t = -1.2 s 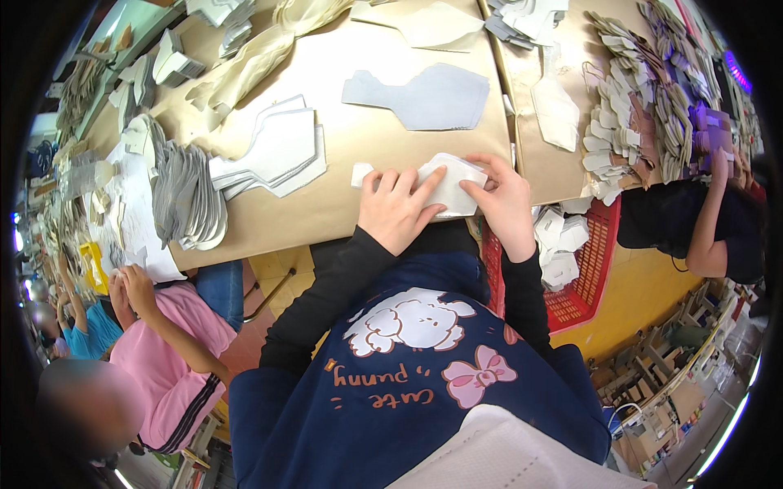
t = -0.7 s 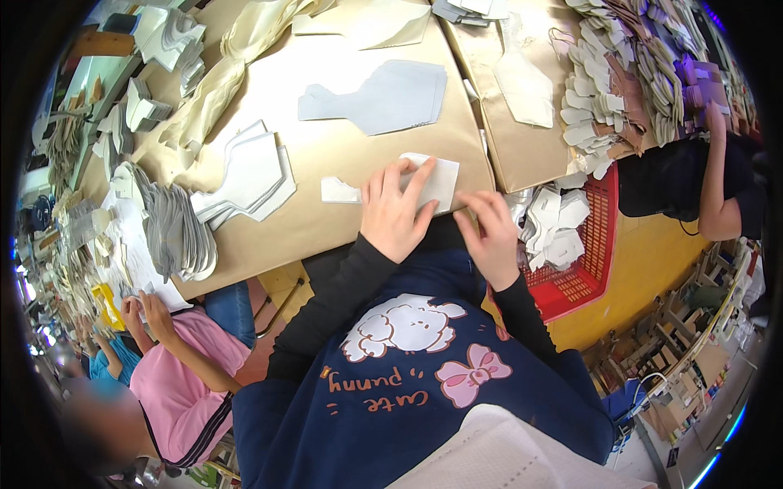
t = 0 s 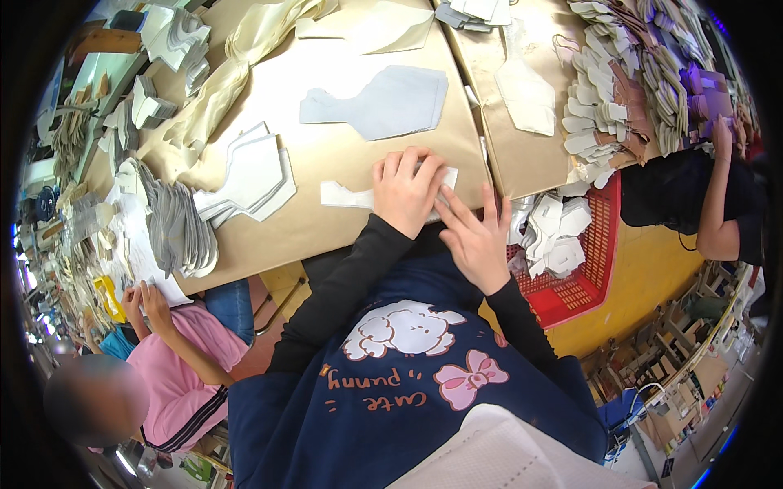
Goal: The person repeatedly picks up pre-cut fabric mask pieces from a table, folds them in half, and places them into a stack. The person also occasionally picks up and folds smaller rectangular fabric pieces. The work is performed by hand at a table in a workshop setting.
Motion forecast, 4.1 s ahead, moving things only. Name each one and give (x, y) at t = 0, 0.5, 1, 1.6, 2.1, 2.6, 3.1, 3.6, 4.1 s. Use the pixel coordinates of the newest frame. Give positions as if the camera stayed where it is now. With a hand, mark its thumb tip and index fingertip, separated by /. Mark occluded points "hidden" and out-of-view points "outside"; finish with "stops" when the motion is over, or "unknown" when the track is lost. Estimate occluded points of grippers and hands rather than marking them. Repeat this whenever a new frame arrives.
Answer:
white shaped fabric piece: (422, 192) (415, 187) (405, 201) (249, 153) stops
grey-blue shaped fabric piece: (391, 103) (391, 103) (391, 103) (391, 103) (397, 94) (397, 196) (394, 198) (394, 198) (382, 194)
thin cream shaped fabric piece: (387, 27) (387, 27) (387, 27) (387, 27) (387, 27) (387, 27) (385, 30) (335, 78) (425, 202)
left hand: (436, 174)/(442, 157) (429, 233)/(405, 184) (385, 240)/(393, 224) (345, 180)/(340, 154) (392, 134)/(394, 106) (398, 194)/(399, 169) (324, 34)/(339, 16) (339, 188)/(321, 127) (363, 225)/(344, 188)
right hand: (446, 227)/(440, 200) (434, 200)/(421, 171) (462, 152)/(455, 123) (449, 145)/(448, 117) (441, 142)/(447, 111) (428, 55)/(424, 45) (415, 51)/(410, 44) (415, 64)/(387, 69) (411, 198)/(409, 191)

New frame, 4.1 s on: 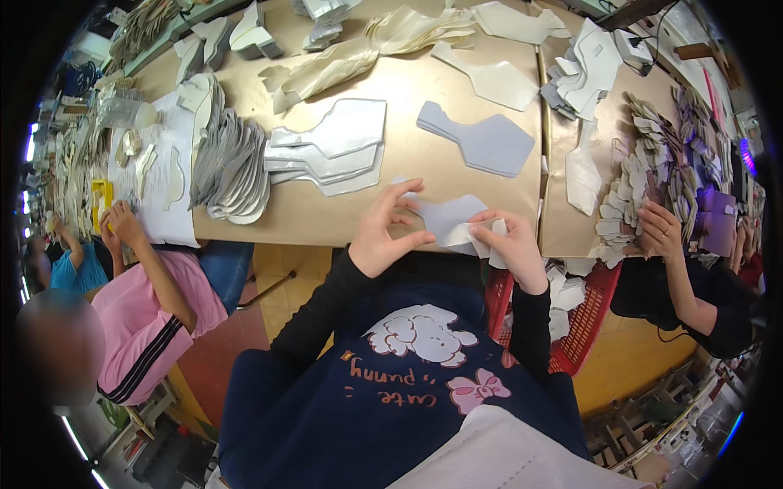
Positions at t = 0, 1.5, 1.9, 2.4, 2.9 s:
grey-blue shaped fabric piece: (445, 216) (482, 234) (482, 234) (482, 234) (464, 240)
thin cream shaped fabric piece: (478, 236) (453, 226) (452, 226) (452, 224) (455, 232)
left hand: (428, 236)/(424, 197) (405, 235)/(409, 219) (405, 233)/(408, 221) (403, 230)/(405, 209) (405, 220)/(406, 199)
right hand: (471, 228)/(468, 222) (421, 211)/(429, 227) (418, 209)/(426, 225) (416, 207)/(428, 225) (442, 239)/(439, 215)

